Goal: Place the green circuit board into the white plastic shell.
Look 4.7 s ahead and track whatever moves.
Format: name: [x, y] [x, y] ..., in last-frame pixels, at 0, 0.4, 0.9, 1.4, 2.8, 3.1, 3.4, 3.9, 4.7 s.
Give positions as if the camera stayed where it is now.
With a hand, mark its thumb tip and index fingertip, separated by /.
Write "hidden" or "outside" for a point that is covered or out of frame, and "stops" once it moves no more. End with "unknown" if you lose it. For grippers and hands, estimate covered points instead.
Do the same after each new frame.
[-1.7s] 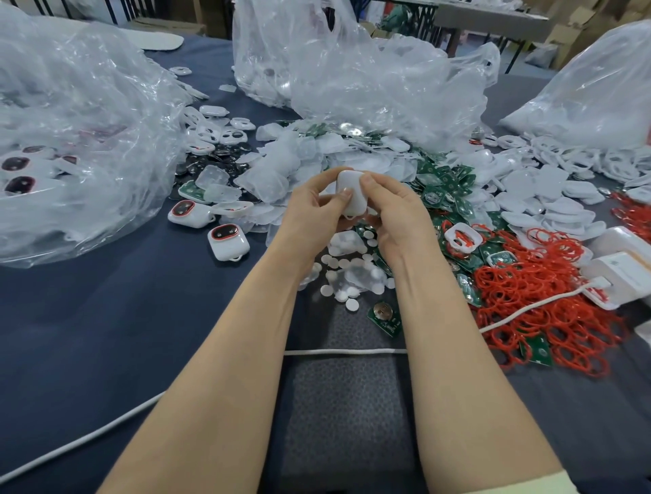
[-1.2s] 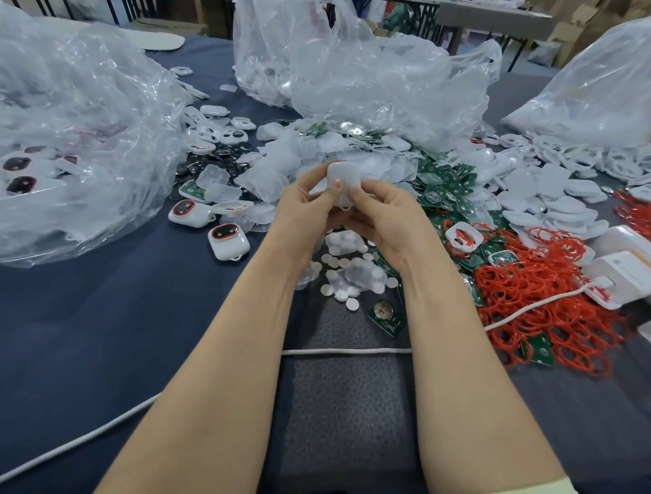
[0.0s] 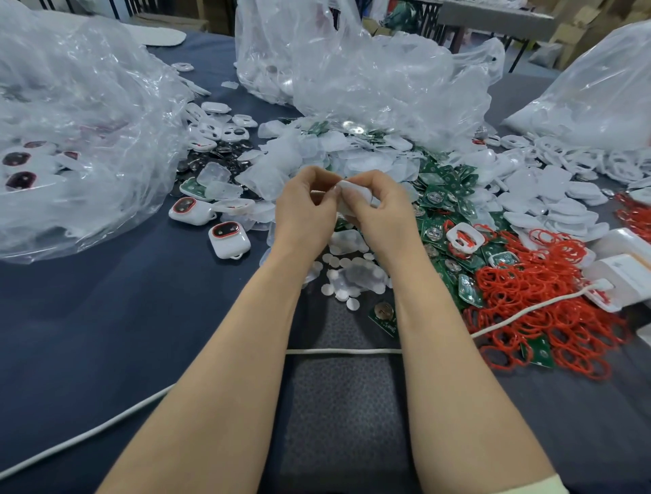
assembled white device with red-rimmed black face: [353, 195] [351, 185] [349, 182] [348, 184] [344, 180] [346, 181] [350, 181] [349, 183] [160, 100]
left hand: [337, 185]/[341, 182] [326, 165]/[343, 189] [332, 184]/[344, 181] [330, 186]/[346, 187] [338, 182]/[334, 184] [340, 184]/[335, 189] [347, 184]/[336, 184] [344, 187]/[332, 185] [152, 101]/[138, 108]
right hand: [341, 183]/[341, 185] [343, 183]/[339, 169] [350, 187]/[352, 185] [349, 188]/[344, 187] [352, 178]/[348, 157] [352, 179]/[354, 168] [348, 180]/[352, 170] [348, 183]/[342, 178] [163, 104]/[134, 94]

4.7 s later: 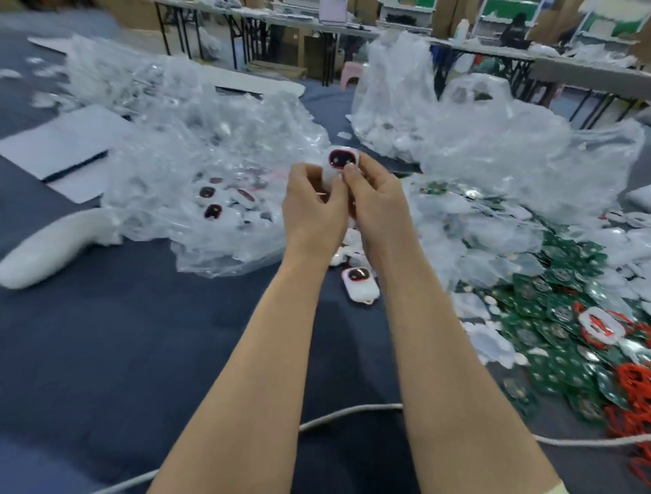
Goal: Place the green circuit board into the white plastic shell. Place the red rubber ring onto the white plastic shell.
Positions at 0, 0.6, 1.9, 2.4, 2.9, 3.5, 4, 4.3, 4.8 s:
assembled white device with red-rimmed black face: [341, 166] hidden [226, 197] [226, 197] hidden hidden hidden hidden hidden
white plastic front shell: hidden hidden hidden [355, 168] [520, 240] [562, 275] [498, 251] [456, 243] [459, 240]
red rubber ring: [601, 326] [601, 326] [601, 326] [601, 326] [601, 326] [594, 324] [532, 259] [470, 300] [466, 296]
left hand: [338, 168]/[331, 174] [231, 148]/[218, 134] [312, 162]/[314, 153] [346, 154]/[359, 163] [517, 244]/[528, 260] [553, 270]/[563, 278] [485, 254]/[496, 257] [444, 243]/[456, 244] [447, 234]/[459, 237]
right hand: [345, 170]/[328, 162] [279, 171]/[277, 152] [318, 193]/[317, 186] [394, 138]/[404, 131] [532, 248]/[541, 241] [609, 314]/[599, 322] [535, 254]/[541, 244] [537, 261]/[528, 255] [462, 291]/[471, 292]

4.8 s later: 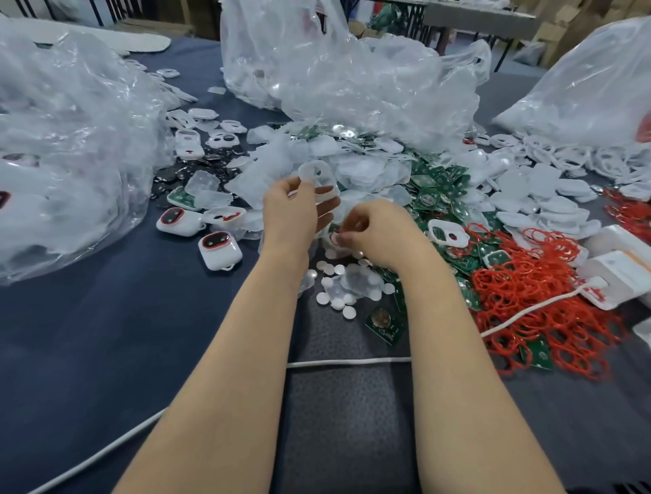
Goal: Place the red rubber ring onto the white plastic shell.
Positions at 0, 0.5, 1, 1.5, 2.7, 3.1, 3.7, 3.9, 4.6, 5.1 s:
white plastic front shell: [318, 180] [327, 182] [335, 184] [324, 195] [347, 180] [348, 176] [351, 184] [348, 177] stops
red rubber ring: [337, 238] [380, 181] [356, 188] [349, 202] [353, 186] [353, 186] [352, 192] [350, 188] [346, 186] [351, 187]
left hand: [305, 177]/[317, 178] [315, 178]/[325, 178] [339, 182]/[339, 191] [342, 204]/[346, 202] [327, 175]/[344, 182] [335, 180]/[340, 179] [349, 191]/[349, 189] [347, 187]/[346, 185] [339, 187]/[342, 186] [342, 179]/[344, 186]
right hand: [333, 234]/[341, 234] [371, 174]/[363, 175] [354, 183]/[357, 181] [342, 195]/[339, 195] [362, 181]/[358, 177] [364, 179]/[359, 179] [362, 189]/[355, 193] [359, 185]/[356, 185] [350, 181]/[349, 183] [355, 174]/[349, 183]

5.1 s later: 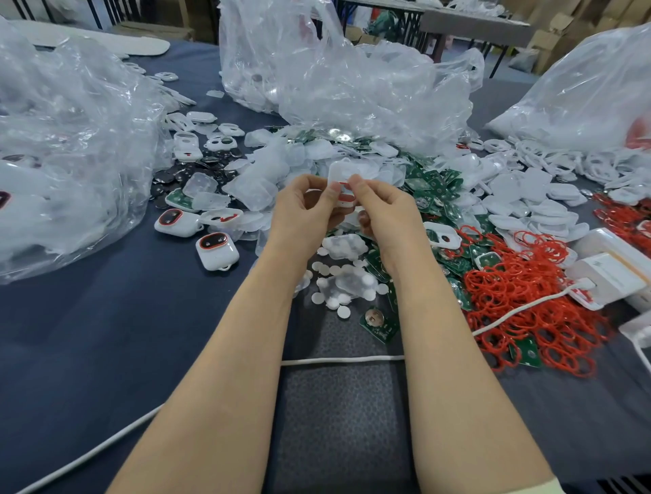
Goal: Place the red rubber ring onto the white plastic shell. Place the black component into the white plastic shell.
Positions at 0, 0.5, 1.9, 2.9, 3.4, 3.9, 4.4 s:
white plastic front shell: [344, 178] [309, 169] [79, 133] [324, 187] [333, 188] [334, 188] [338, 190]
red rubber ring: [345, 188] [314, 174] hidden hidden hidden hidden hidden
left hand: [336, 180]/[338, 187] [306, 174]/[311, 176] [100, 120]/[102, 126] [329, 201]/[330, 189] [329, 205]/[341, 188] [331, 202]/[333, 188] [330, 203]/[336, 192]
right hand: [348, 176]/[343, 185] [324, 245]/[323, 239] [152, 180]/[162, 181] [348, 193]/[351, 188] [349, 191]/[349, 189] [340, 189]/[351, 187] [343, 194]/[346, 197]

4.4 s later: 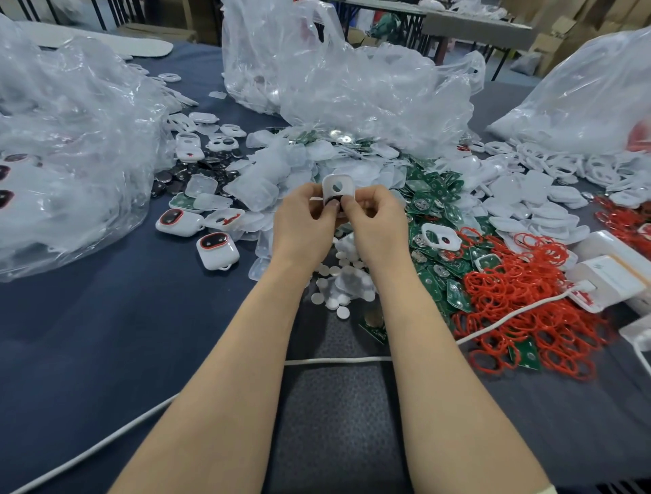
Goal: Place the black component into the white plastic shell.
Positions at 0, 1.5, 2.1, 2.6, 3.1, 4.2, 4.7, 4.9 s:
white plastic front shell: [339, 191] [340, 200] [336, 199] [359, 188] [295, 173] [317, 184] [328, 190] [324, 190]
black oval component: [335, 203] [339, 189] [335, 186] [349, 194] [300, 181] [311, 190] [319, 188] [320, 187]
small white round button: hidden hidden hidden hidden [332, 240] hidden [363, 189] [347, 191]
left hand: [330, 204]/[336, 194] [327, 186]/[329, 179] [322, 185]/[322, 179] [332, 182]/[339, 191] [293, 179]/[294, 175] [313, 187]/[300, 182] [320, 187]/[308, 182] [316, 183]/[313, 178]
right hand: [343, 195]/[346, 198] [352, 187]/[351, 176] [359, 197]/[349, 180] [359, 189]/[355, 193] [327, 236]/[319, 234] [343, 226]/[343, 227] [363, 189]/[362, 183] [345, 186]/[346, 185]

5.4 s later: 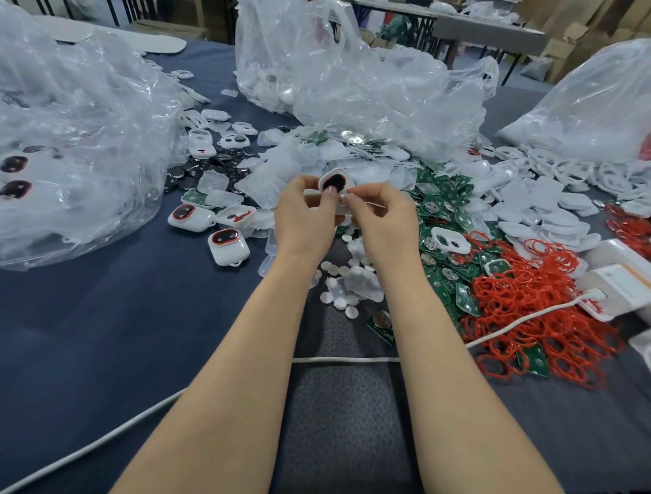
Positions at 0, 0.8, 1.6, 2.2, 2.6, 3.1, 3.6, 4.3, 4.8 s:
white plastic front shell: [336, 188] [346, 191] [351, 197] [349, 185] [352, 184] [356, 187] [273, 157] [317, 181] [318, 184]
black oval component: [335, 183] [342, 184] [348, 191] [348, 178] [351, 177] [355, 181] [268, 153] [313, 174] [315, 177]
left hand: [331, 186]/[331, 186] [336, 190]/[336, 189] [347, 203]/[345, 189] [343, 200]/[340, 188] [348, 199]/[349, 189] [352, 196]/[352, 189] [278, 168]/[272, 162] [315, 189]/[314, 181] [315, 193]/[314, 185]
right hand: [347, 195]/[345, 193] [350, 199]/[352, 195] [355, 207]/[354, 203] [353, 197]/[354, 193] [356, 195]/[356, 194] [357, 195]/[360, 199] [294, 257]/[308, 250] [343, 232]/[341, 210] [351, 223]/[337, 215]

